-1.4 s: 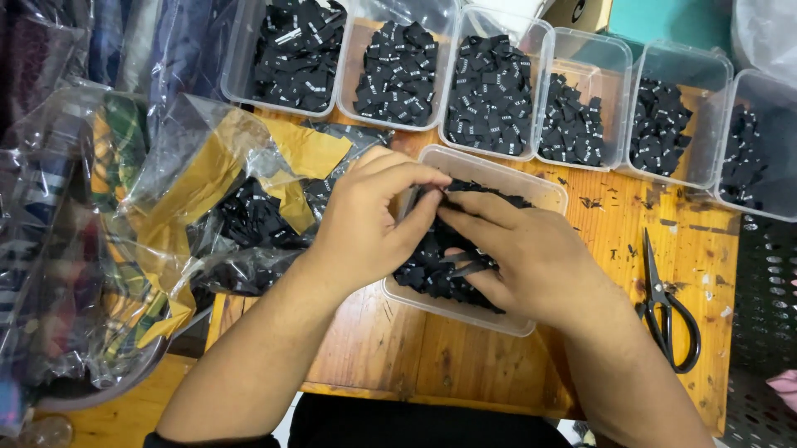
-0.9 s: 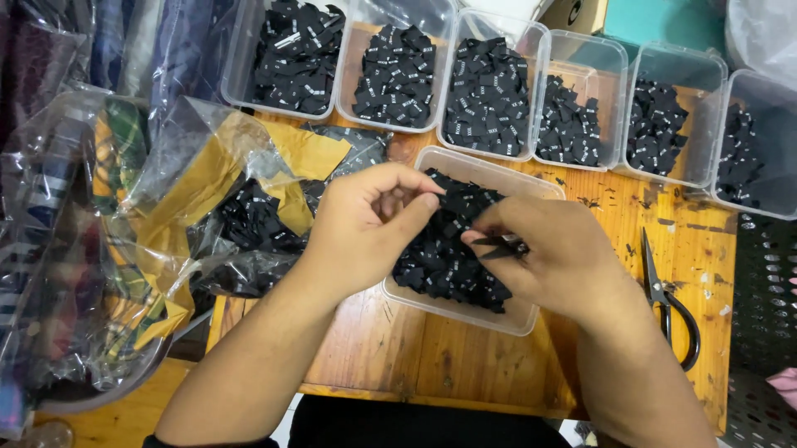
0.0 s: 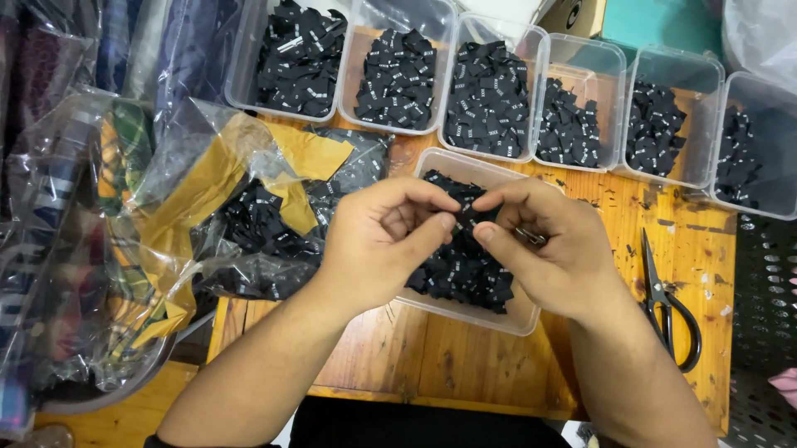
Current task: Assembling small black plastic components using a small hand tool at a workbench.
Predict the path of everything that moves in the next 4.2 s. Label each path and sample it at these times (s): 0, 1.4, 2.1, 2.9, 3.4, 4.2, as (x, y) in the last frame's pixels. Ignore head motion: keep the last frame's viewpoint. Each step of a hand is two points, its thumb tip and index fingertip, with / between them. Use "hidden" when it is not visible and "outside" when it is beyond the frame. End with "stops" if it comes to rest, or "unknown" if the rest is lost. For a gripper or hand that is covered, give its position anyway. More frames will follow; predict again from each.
small black thread snips: (528, 234) (514, 232) (492, 231) (488, 237) stops
small black label piece: (466, 214) (470, 223) (454, 216) stops
left hand: (452, 220)/(455, 210) (459, 224)/(466, 214) (437, 212)/(442, 204) (438, 212)/(440, 204) (444, 215)/(445, 207) (440, 222)/(445, 213)
right hand: (481, 227)/(481, 208) (473, 234)/(478, 221) (475, 235)/(458, 219) (470, 227)/(455, 227) (469, 230)/(454, 229) (469, 245)/(461, 232)

